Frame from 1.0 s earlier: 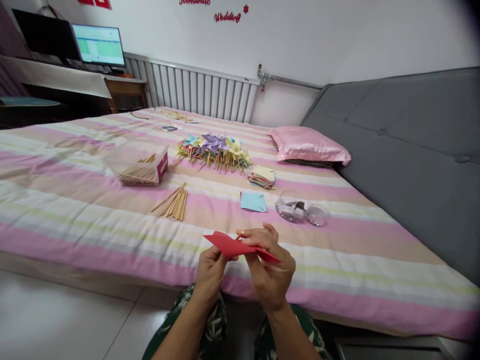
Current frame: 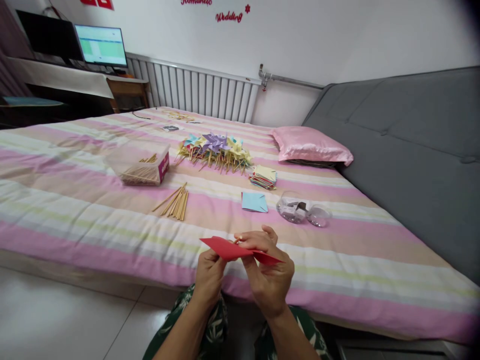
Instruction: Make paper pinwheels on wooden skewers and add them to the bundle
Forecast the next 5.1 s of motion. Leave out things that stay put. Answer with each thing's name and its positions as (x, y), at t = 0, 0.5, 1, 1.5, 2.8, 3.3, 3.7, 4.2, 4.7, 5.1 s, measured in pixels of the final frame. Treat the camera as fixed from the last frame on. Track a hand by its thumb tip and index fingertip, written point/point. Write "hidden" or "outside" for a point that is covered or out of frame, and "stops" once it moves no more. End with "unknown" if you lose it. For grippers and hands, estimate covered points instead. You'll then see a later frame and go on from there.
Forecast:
red paper pinwheel: (239, 251) (235, 254) (237, 255) (238, 253) (253, 241) (259, 231) (250, 210) (241, 177) (226, 185) (241, 188)
wooden skewer: hidden hidden hidden hidden (228, 251) (238, 246) (243, 233) (242, 199) (225, 207) (236, 209)
left hand: (233, 249)/(235, 247) (232, 249)/(233, 244) (231, 249)/(233, 246) (230, 250)/(230, 247) (231, 250)/(236, 245) (238, 251)/(243, 248) (247, 242)/(249, 243) (248, 208)/(248, 207) (229, 214)/(232, 215) (238, 216)/(240, 216)
right hand: (241, 249)/(240, 250) (239, 252)/(239, 253) (239, 250)/(239, 251) (240, 249)/(239, 250) (249, 240)/(248, 239) (258, 230)/(264, 226) (264, 213)/(265, 209) (269, 212)/(267, 213) (258, 187)/(257, 190) (251, 190)/(250, 191)

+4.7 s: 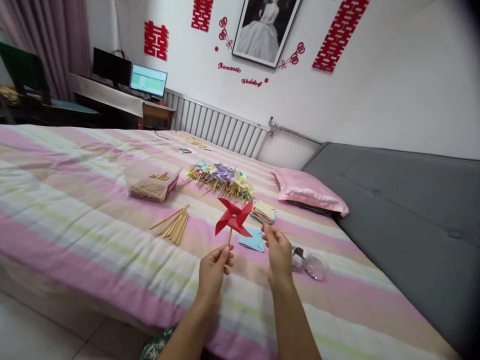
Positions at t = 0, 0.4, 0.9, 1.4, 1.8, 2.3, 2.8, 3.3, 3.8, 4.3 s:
red paper pinwheel: (234, 216) (248, 222) (257, 227) (251, 227) (256, 224) (254, 223) (255, 224) (254, 223) (250, 223) (262, 228)
wooden skewer: (229, 238) (240, 243) (247, 251) (244, 247) (250, 239) (250, 238) (250, 239) (249, 238) (244, 245) (252, 251)
left hand: (233, 247)/(235, 248) (241, 251)/(242, 251) (249, 257)/(250, 258) (246, 257)/(245, 255) (249, 258)/(247, 256) (248, 259)/(247, 256) (248, 259)/(246, 255) (248, 258)/(246, 255) (246, 255)/(247, 254) (252, 259)/(253, 261)
right hand: (264, 225)/(262, 228) (257, 226)/(255, 227) (270, 227)/(266, 227) (261, 233)/(263, 232) (261, 234)/(261, 233) (257, 235)/(258, 230) (271, 231)/(270, 228) (261, 234)/(263, 232) (274, 229)/(268, 230) (267, 232)/(265, 229)

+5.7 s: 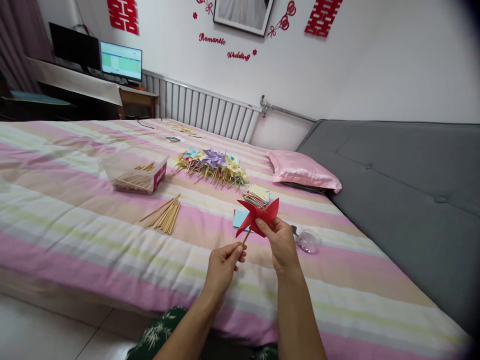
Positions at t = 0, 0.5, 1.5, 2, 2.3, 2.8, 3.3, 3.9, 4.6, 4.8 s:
wooden skewer: (246, 237) (245, 237) (247, 237) (248, 238) (249, 238) (245, 225) (246, 232) stops
left hand: (245, 246)/(248, 248) (245, 246)/(247, 248) (246, 247)/(248, 248) (248, 248)/(250, 251) (248, 249)/(251, 250) (240, 244)/(239, 239) (235, 242)/(238, 240) (231, 241)/(235, 240) stops
right hand: (257, 219)/(257, 213) (255, 217)/(255, 213) (256, 217)/(256, 212) (259, 218)/(262, 210) (258, 218)/(261, 209) (288, 208)/(276, 207) (267, 220)/(264, 221) (262, 224)/(260, 222) stops

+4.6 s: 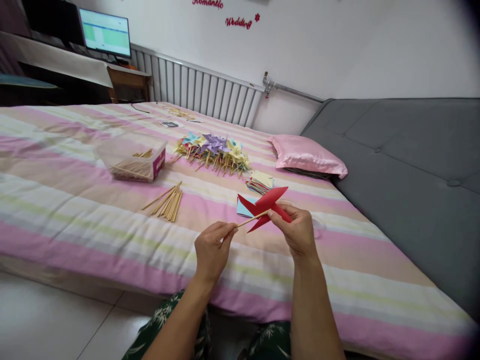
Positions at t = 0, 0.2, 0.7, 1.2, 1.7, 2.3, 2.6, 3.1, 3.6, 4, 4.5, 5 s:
red paper pinwheel: (265, 207) (264, 207) (265, 208) (264, 207) (263, 207) (263, 209) (264, 209) (263, 207) (248, 196) (256, 199) (264, 207) (265, 206)
wooden skewer: (249, 221) (248, 220) (248, 220) (248, 219) (247, 219) (247, 219) (248, 219) (247, 218) (237, 217) (245, 222) (250, 226) (250, 226)
left hand: (236, 229)/(240, 228) (234, 228)/(239, 227) (232, 227)/(237, 224) (233, 228)/(238, 226) (232, 228)/(237, 224) (230, 227)/(234, 224) (231, 227)/(234, 225) (232, 228)/(236, 225) (237, 227)/(240, 226) (245, 231)/(247, 235) (249, 235)/(250, 240) (250, 235)/(251, 240)
right hand: (268, 211)/(265, 209) (267, 211)/(264, 208) (266, 212)/(262, 209) (267, 210)/(263, 209) (266, 210)/(262, 212) (264, 213)/(261, 213) (266, 213)/(262, 213) (266, 211)/(264, 212) (286, 198)/(277, 194) (264, 201)/(262, 196) (263, 207)/(263, 206) (264, 205)/(264, 203)

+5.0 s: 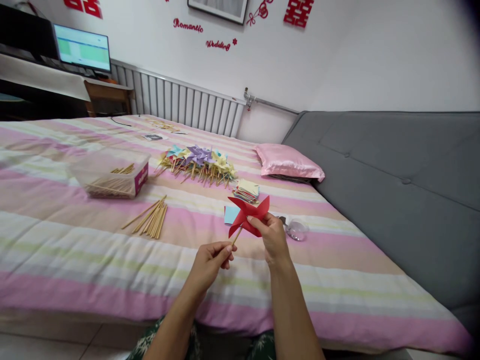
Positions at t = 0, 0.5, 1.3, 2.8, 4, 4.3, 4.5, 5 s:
red paper pinwheel: (249, 216) (213, 202) (217, 201) (223, 203) (246, 213) stops
wooden skewer: (236, 237) (212, 223) (216, 227) (221, 225) (239, 237) stops
left hand: (236, 246)/(238, 251) (217, 234)/(218, 234) (223, 240)/(223, 233) (224, 236)/(226, 236) (241, 247)/(242, 249) stops
right hand: (248, 216)/(249, 213) (244, 213)/(245, 215) (220, 228)/(218, 227) (247, 217)/(246, 205) (248, 214)/(246, 211) stops

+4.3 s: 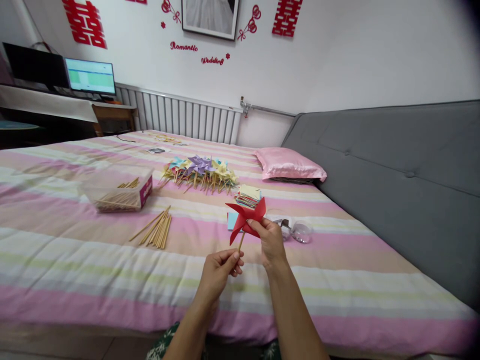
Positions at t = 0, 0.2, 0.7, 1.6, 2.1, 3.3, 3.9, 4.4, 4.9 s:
red paper pinwheel: (247, 218) (247, 218) (246, 220) (220, 210) (220, 215) (217, 217) (212, 218) (210, 219) (224, 206)
wooden skewer: (241, 242) (241, 242) (241, 243) (220, 229) (221, 244) (224, 249) (221, 251) (217, 252) (223, 234)
left hand: (244, 252)/(245, 255) (244, 252)/(245, 255) (244, 253)/(245, 255) (224, 242)/(228, 243) (210, 238)/(207, 237) (213, 238)/(212, 241) (215, 241)/(214, 248) (219, 241)/(219, 247) (228, 243)/(228, 245)
right hand: (248, 219)/(246, 217) (247, 219)/(247, 216) (247, 219)/(246, 218) (218, 234)/(217, 234) (218, 239)/(219, 239) (219, 240)/(218, 240) (214, 245)/(218, 240) (213, 245)/(219, 241) (221, 233)/(225, 229)

